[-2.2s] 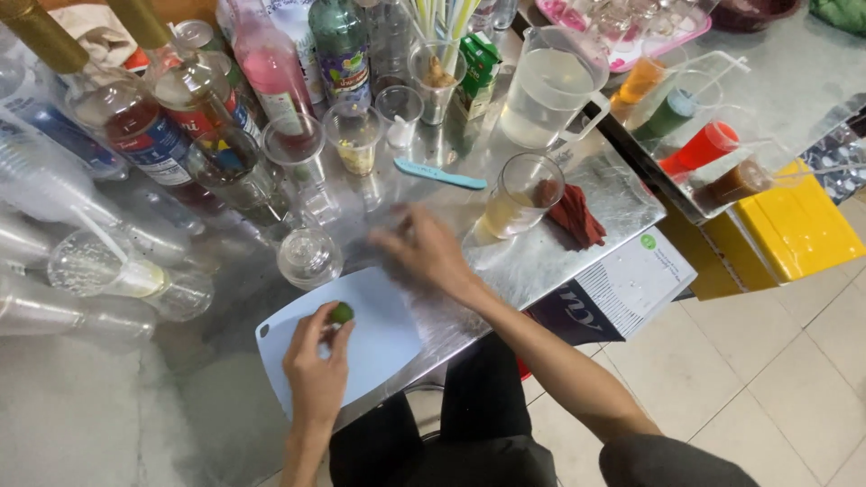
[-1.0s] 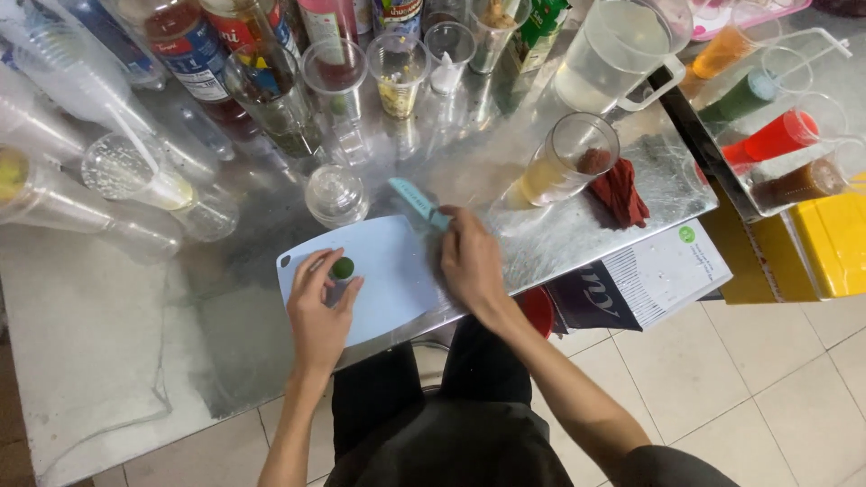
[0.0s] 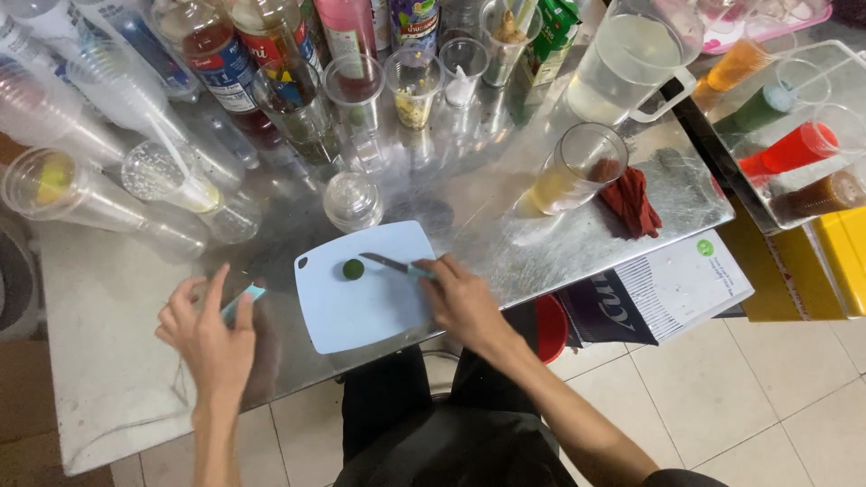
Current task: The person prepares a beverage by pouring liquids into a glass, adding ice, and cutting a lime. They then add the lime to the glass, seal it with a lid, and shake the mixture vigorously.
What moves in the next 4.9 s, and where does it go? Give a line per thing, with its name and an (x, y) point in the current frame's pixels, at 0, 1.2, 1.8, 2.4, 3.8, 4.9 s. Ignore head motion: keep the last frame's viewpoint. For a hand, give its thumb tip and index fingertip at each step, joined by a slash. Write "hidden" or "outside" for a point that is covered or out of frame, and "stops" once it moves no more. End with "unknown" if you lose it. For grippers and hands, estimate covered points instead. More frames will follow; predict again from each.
small green lime: (353, 269) (369, 269) (373, 263) (374, 265) (361, 280) (361, 280)
knife with turquoise handle: (405, 268) (400, 296) (391, 282) (390, 275) (421, 289) (399, 311)
turquoise knife sheath: (244, 300) (238, 303) (238, 303) (238, 303) (238, 303) (334, 290)
left hand: (250, 296)/(230, 269) (363, 272)/(358, 262) (369, 265)/(363, 259) (369, 265)/(363, 261) (290, 295)/(285, 287) (338, 293)/(333, 278)
right hand: (421, 283)/(417, 263) (406, 321)/(406, 296) (419, 329)/(395, 280) (417, 332)/(395, 281) (446, 327)/(427, 288) (412, 325)/(402, 310)

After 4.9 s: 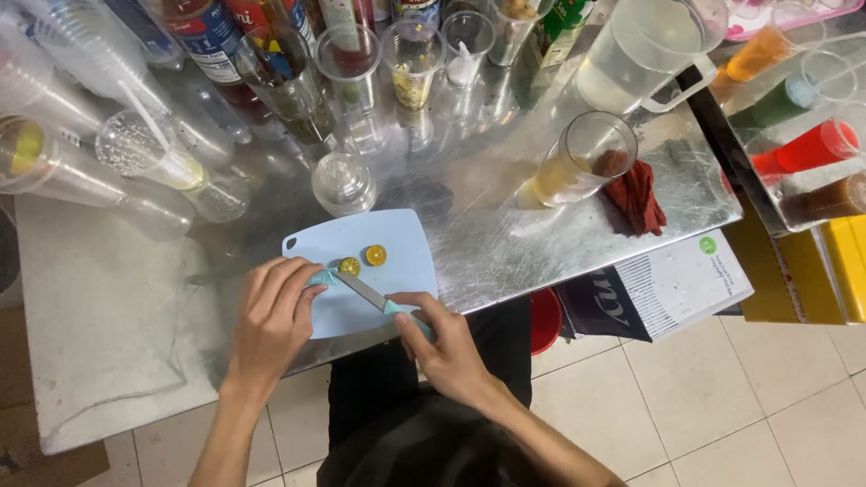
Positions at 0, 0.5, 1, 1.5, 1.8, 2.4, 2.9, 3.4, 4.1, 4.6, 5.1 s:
knife with turquoise handle: (384, 304) (387, 308) (394, 329) (388, 306) (313, 244) (306, 260) stops
turquoise knife sheath: (318, 279) (325, 286) (353, 323) (337, 315) (277, 271) (282, 285) stops
tall glass with yellow drink: (583, 160) (583, 160) (583, 160) (583, 160) (583, 160) (583, 160) (583, 160) (584, 152) (581, 163) (633, 130) (553, 171)
left hand: (323, 282)/(318, 266) (328, 288)/(326, 273) (344, 321)/(350, 306) (322, 316)/(330, 302) (277, 280)/(270, 268) (285, 293)/(274, 279) (283, 259)/(284, 261) (368, 175)/(368, 166) (483, 37)/(478, 41) (507, 40)/(506, 50) (372, 159)/(361, 32)
right hand: (398, 319)/(389, 302) (400, 326)/(392, 304) (403, 330)/(389, 322) (402, 328)/(403, 296) (479, 316)/(466, 305) (546, 324)/(531, 327) (608, 223)/(660, 209) (544, 142)/(654, 111) (561, 141)/(618, 115) (610, 93)/(709, 54) (494, 124)/(668, 94)

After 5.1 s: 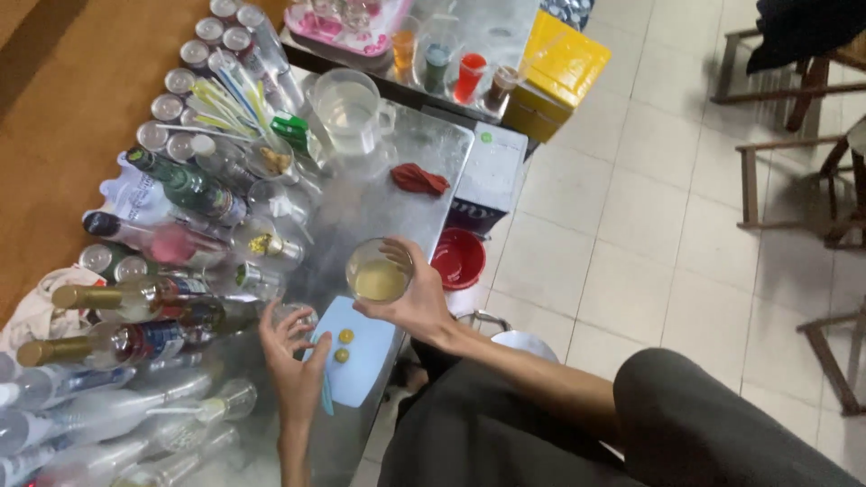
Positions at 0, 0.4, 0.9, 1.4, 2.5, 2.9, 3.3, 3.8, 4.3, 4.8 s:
tall glass with yellow drink: (380, 273) (380, 301) (393, 285) (469, 229) (681, 106) (642, 43) outside outside outside (642, 0)
yellow cooler lid: (559, 61) (559, 61) (559, 61) (559, 61) (559, 61) (559, 61) (559, 61) (559, 51) outside (589, 18)
left hand: (328, 332)/(274, 298) (334, 345)/(280, 311) (355, 334)/(312, 278) (486, 271)/(449, 214) (727, 112)/(710, 67) (684, 40)/(666, 1) outside outside outside outside
right hand: (356, 305)/(385, 238) (349, 341)/(388, 266) (362, 325)/(402, 252) (458, 258)/(492, 186) (780, 136)/(773, 139) (683, 99)/(674, 108) (635, 30)/(627, 43) (599, 42)/(600, 50) outside (634, 24)/(627, 38)

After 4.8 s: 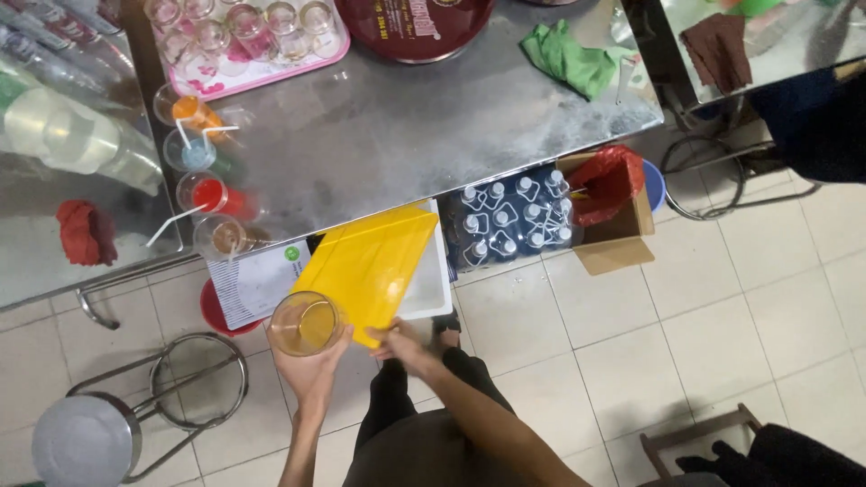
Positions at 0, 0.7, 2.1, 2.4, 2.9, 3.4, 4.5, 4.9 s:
tall glass with yellow drink: (309, 325) (260, 312) (300, 259) (323, 254) (328, 273) (322, 278) stops
yellow cooler lid: (371, 271) (367, 298) (497, 141) stops
left hand: (358, 324)/(288, 300) (306, 318)/(243, 293) (343, 257)/(291, 248) (357, 247)/(307, 239) (360, 271)/(311, 260) (355, 277)/(308, 264) (346, 276)/(303, 265) (347, 279)/(305, 270)
right hand: (364, 327)/(378, 327) (377, 352)/(390, 347) (423, 241)/(424, 243) (406, 259)/(387, 232) (421, 285)/(400, 255) (415, 249)/(409, 225) (418, 248)/(417, 229) (422, 261)/(429, 237)

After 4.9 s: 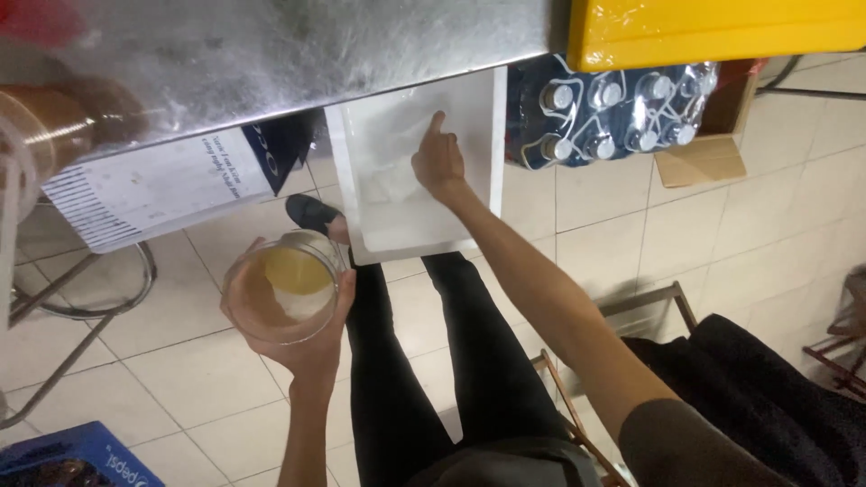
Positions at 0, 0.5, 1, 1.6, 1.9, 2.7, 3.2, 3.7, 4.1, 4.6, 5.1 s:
tall glass with yellow drink: (288, 284) (309, 266) (326, 269) (361, 227) (403, 211) (373, 210) (328, 215) (299, 242) (243, 285) (235, 338) (175, 418)
yellow cooler lid: (717, 22) (717, 22) (717, 22) (717, 22) (717, 22) (717, 22) (717, 22) outside (541, 298) (436, 200) (434, 191)
translucent plastic ice scoop: (413, 129) (417, 129) (422, 129) (449, 138) (457, 165) (502, 156) (434, 174) hidden hidden hidden hidden
left hand: (348, 268)/(247, 265) (370, 258)/(275, 240) (385, 247)/(295, 233) (403, 241)/(324, 196) (434, 232)/(378, 178) (414, 225)/(343, 178) (385, 227)/(281, 189) (365, 242)/(244, 222) (320, 266)/(189, 271) (302, 306)/(164, 338) (252, 381)/(111, 416)
right hand: (427, 153)/(444, 111) (427, 89)/(420, 74) (432, 178)/(420, 146) (486, 170)/(458, 107) (481, 237)/(507, 124) (487, 191)/(542, 154) (444, 223)/(453, 185) outside/(788, 5) (637, 340)/(591, 331) (512, 204)/(485, 185) (497, 194)/(520, 167)

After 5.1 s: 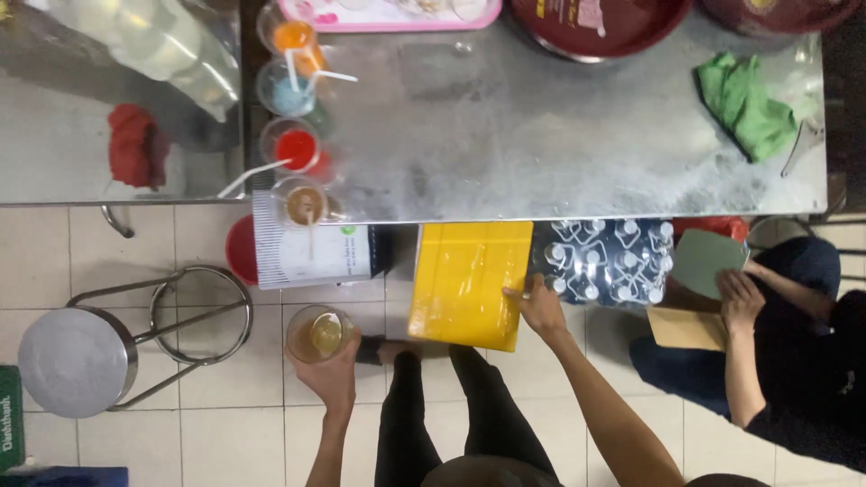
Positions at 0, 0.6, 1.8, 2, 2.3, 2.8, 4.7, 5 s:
tall glass with yellow drink: (321, 334) (266, 376) outside outside outside outside stops
left hand: (359, 328)/(297, 323) (284, 380)/(223, 373) outside outside outside outside unknown
right hand: (503, 285)/(522, 280) (497, 289)/(500, 294) (225, 280)/(241, 289) (49, 241)/(72, 240) outside outside unknown

